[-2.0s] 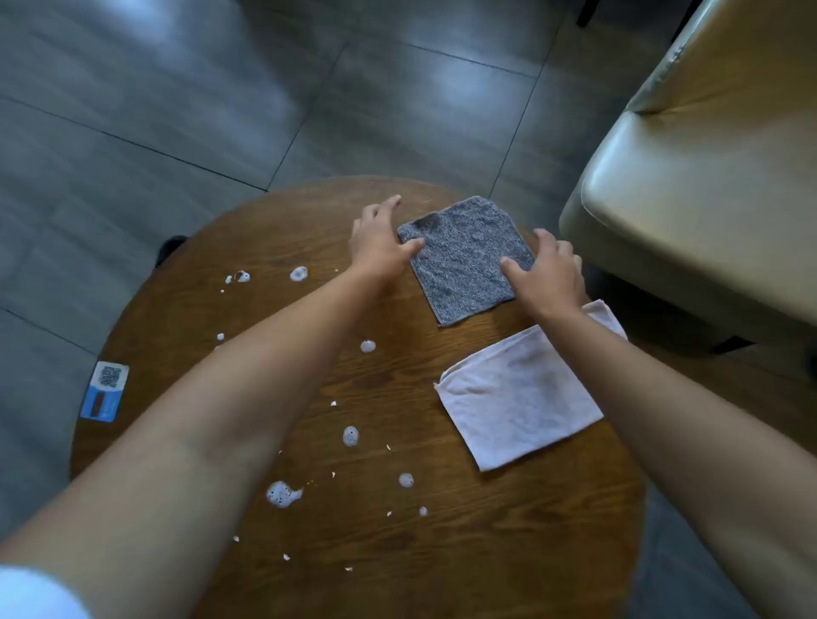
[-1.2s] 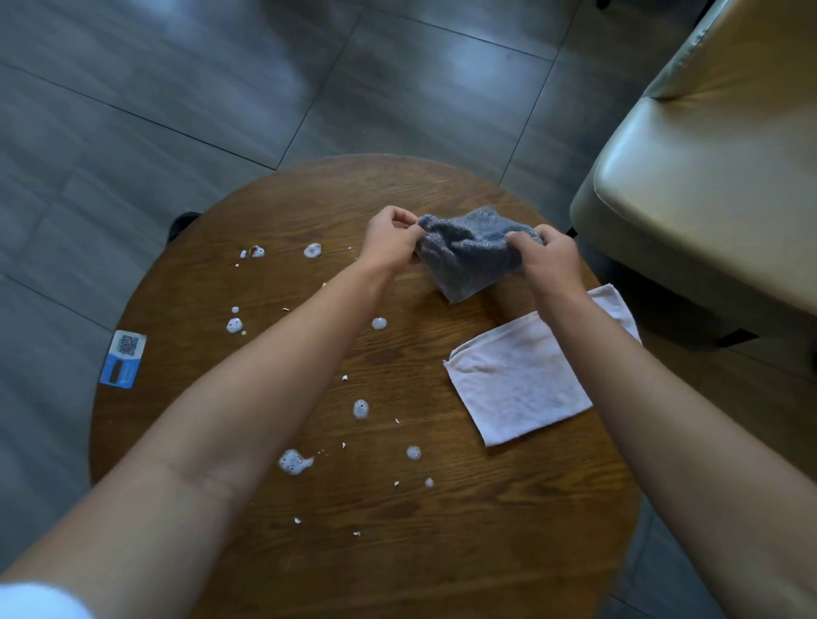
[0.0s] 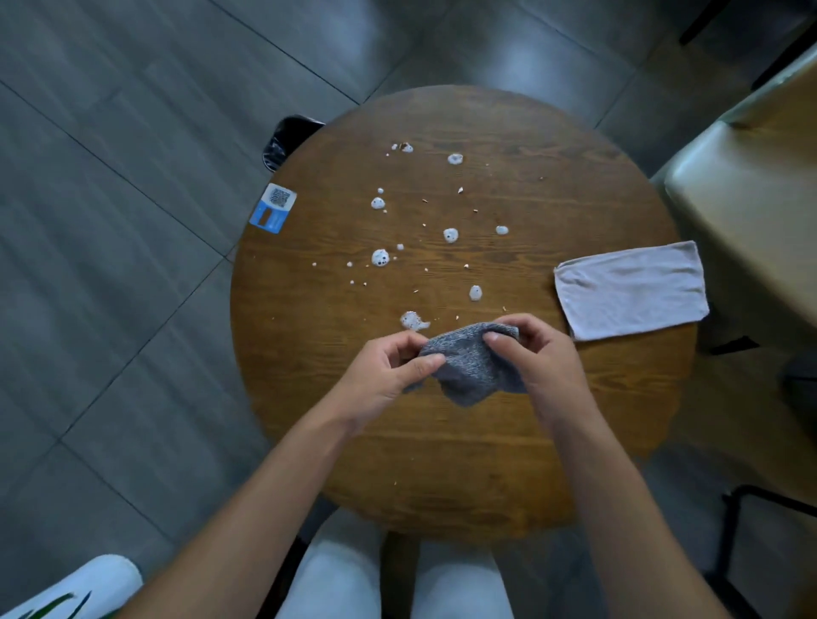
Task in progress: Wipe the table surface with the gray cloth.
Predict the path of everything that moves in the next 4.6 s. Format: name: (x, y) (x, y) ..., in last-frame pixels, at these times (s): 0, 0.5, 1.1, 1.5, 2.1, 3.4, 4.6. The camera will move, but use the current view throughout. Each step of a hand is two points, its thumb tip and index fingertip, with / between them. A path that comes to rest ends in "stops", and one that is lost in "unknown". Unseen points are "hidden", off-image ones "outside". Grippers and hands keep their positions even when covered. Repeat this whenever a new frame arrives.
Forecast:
gray square cloth: (470, 361) (461, 433) (519, 417) (513, 396) (497, 324) (392, 294) (469, 347)
left hand: (437, 359)/(436, 362) (408, 433)/(401, 431) (498, 386)/(493, 385) (483, 349)/(473, 339) (300, 239)/(291, 211) (306, 223)/(306, 196) (313, 239)/(316, 209)
right hand: (484, 339)/(486, 334) (495, 407)/(497, 408) (560, 377)/(569, 381) (506, 386)/(534, 370) (489, 308)/(521, 296) (372, 287)/(398, 259) (461, 334)/(497, 329)

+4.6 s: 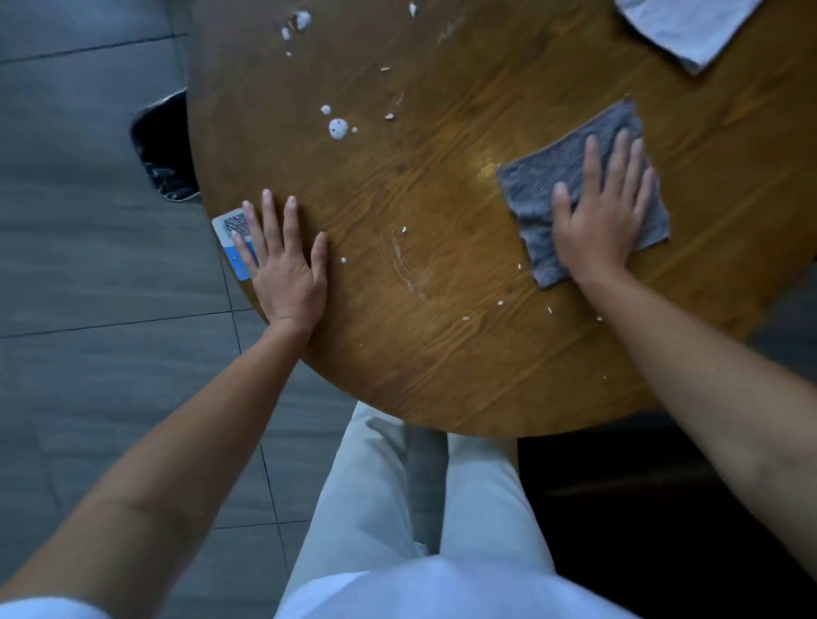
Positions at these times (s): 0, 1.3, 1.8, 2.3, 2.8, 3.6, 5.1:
gray square cloth: (582, 194) (456, 205) (479, 44) (335, 82) (437, 174) (391, 115) (424, 269)
left hand: (317, 236)/(284, 202) (262, 166)/(224, 126) (260, 168)/(224, 126) (250, 167)/(220, 127) (260, 158)/(225, 117) (265, 122)/(229, 80) (277, 153)/(250, 110)
right hand: (561, 187)/(595, 144) (414, 180)/(459, 143) (438, 3)/outside (300, 129)/(281, 82) (394, 177)/(404, 125) (350, 147)/(337, 101) (429, 261)/(460, 226)

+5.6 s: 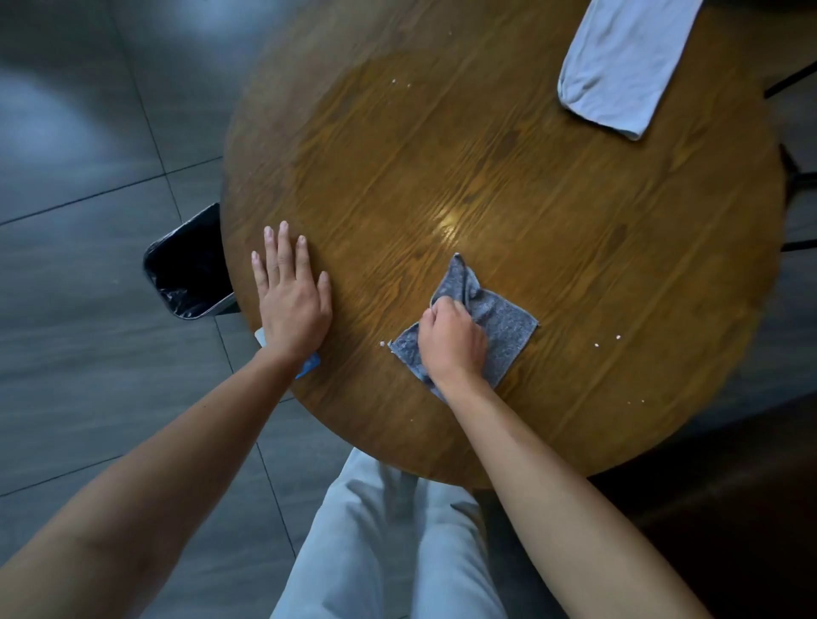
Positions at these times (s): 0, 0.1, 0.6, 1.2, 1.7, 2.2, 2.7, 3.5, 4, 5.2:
gray square cloth: (465, 328) (470, 334) (667, 383) (710, 396) (744, 408) (688, 373) (635, 350) (407, 257) (402, 322) (287, 183)
left hand: (319, 272)/(293, 241) (324, 277)/(297, 244) (333, 275)/(301, 244) (553, 315)/(571, 292) (742, 375)/(731, 369) (647, 332)/(646, 337) (335, 239)/(315, 205) (271, 272)/(259, 240) (270, 282)/(251, 249) (272, 309)/(241, 281)
right hand: (433, 307)/(435, 318) (451, 321)/(454, 338) (732, 421)/(760, 401) (666, 389)/(669, 377) (770, 441)/(781, 427) (635, 415)/(637, 402) (618, 335)/(652, 311) (384, 247)/(400, 210) (373, 339)/(391, 294) (265, 199)/(264, 159)

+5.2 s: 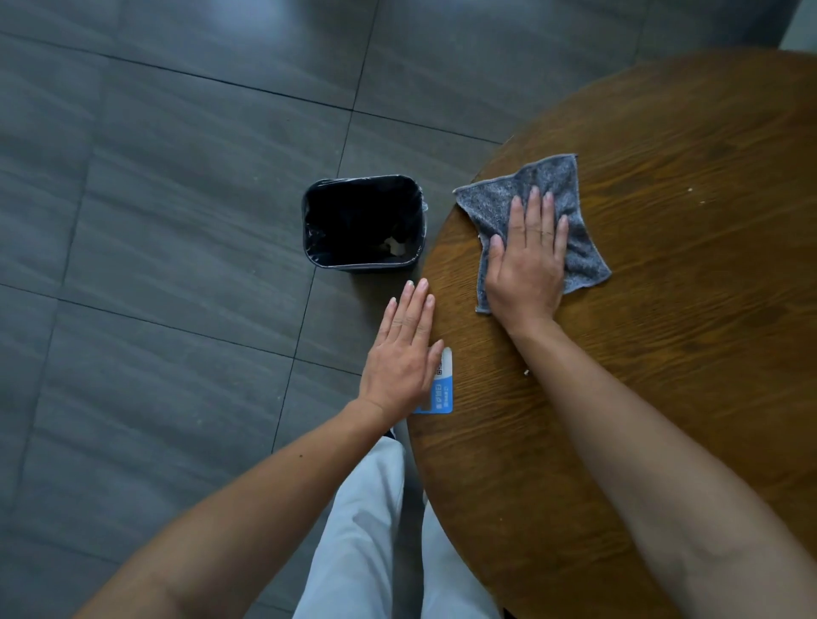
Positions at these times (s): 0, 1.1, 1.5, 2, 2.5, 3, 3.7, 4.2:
gray square cloth: (531, 232) (571, 403) (529, 302) (581, 280) (476, 220) (389, 178) (687, 328) (534, 237)
left hand: (439, 339)/(426, 294) (445, 338)/(439, 291) (444, 339)/(438, 291) (447, 348)/(435, 298) (443, 363)/(431, 311) (444, 366)/(434, 314) (458, 342)/(444, 287) (455, 357)/(437, 303)
right hand: (501, 235)/(523, 197) (554, 404)/(568, 403) (536, 288)/(550, 289) (572, 285)/(597, 273) (478, 220)/(489, 211) (398, 170)/(406, 161) (683, 338)/(701, 323) (530, 246)/(539, 238)

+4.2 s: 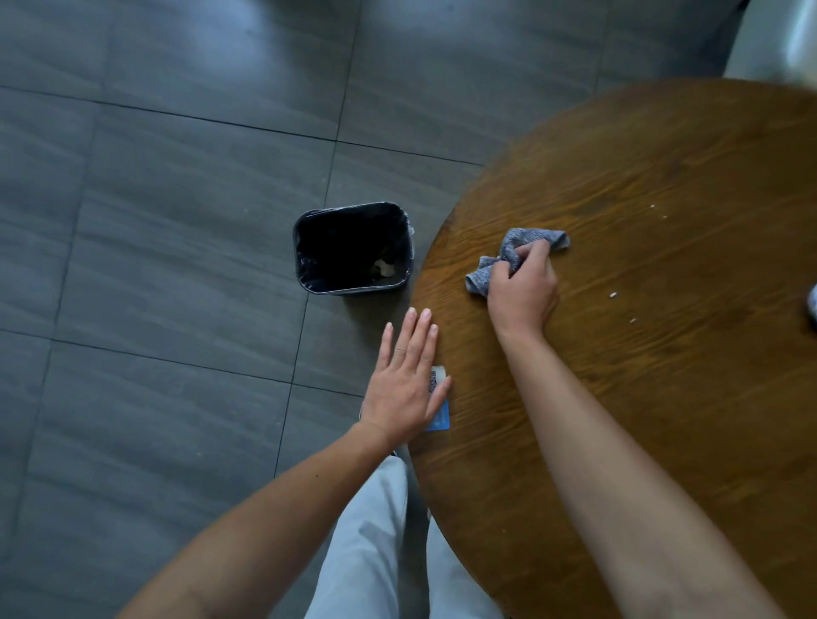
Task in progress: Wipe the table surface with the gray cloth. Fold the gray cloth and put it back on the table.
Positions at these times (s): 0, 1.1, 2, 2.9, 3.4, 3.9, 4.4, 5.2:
gray square cloth: (513, 258) (690, 320) (374, 243) (475, 224) (353, 233) (486, 254) (603, 347) outside
left hand: (448, 374)/(428, 323) (453, 355)/(429, 303) (449, 358)/(434, 312) (450, 358)/(429, 308) (450, 366)/(440, 311) (421, 314)/(429, 300) (594, 325)/(604, 328) outside
right hand: (510, 266)/(518, 258) (703, 329)/(709, 316) (386, 229)/(384, 217) (477, 238)/(482, 227) (365, 228)/(368, 216) (495, 257)/(506, 248) (601, 352)/(625, 339) outside

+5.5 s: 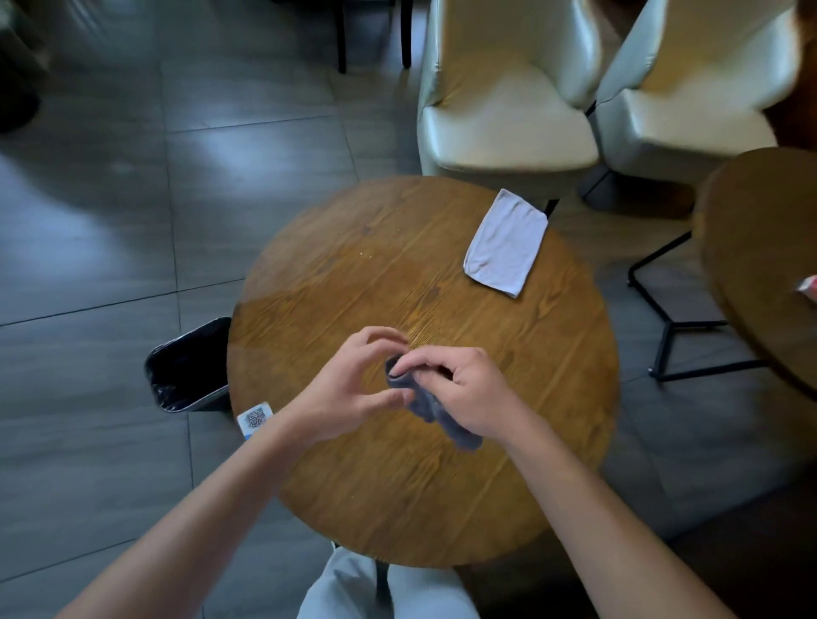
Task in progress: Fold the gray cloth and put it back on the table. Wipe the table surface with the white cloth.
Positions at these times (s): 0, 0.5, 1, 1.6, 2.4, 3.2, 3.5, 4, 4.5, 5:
gray square cloth: (431, 402) (478, 347) (545, 323) (495, 257) (429, 211) stops
white folded cloth: (507, 243) (507, 243) (507, 243) (507, 243) (507, 243) (504, 244) (510, 244) (521, 329) (502, 400) (488, 394)
left hand: (415, 395)/(415, 359) (466, 339)/(444, 347) (520, 335)/(518, 339) (470, 244)/(474, 244) (427, 249)/(422, 248) (489, 261)/(463, 259) (485, 262)/(483, 268) (491, 346)/(491, 346) (463, 437)/(472, 445) (373, 421)/(351, 410)
right hand: (418, 365)/(396, 369) (508, 348)/(521, 342) (558, 309)/(554, 307) (523, 224)/(519, 222) (472, 228)/(464, 224) (518, 212)/(523, 196) (524, 208)/(530, 212) (529, 278)/(521, 279) (517, 347)/(509, 348) (479, 400)/(477, 371)

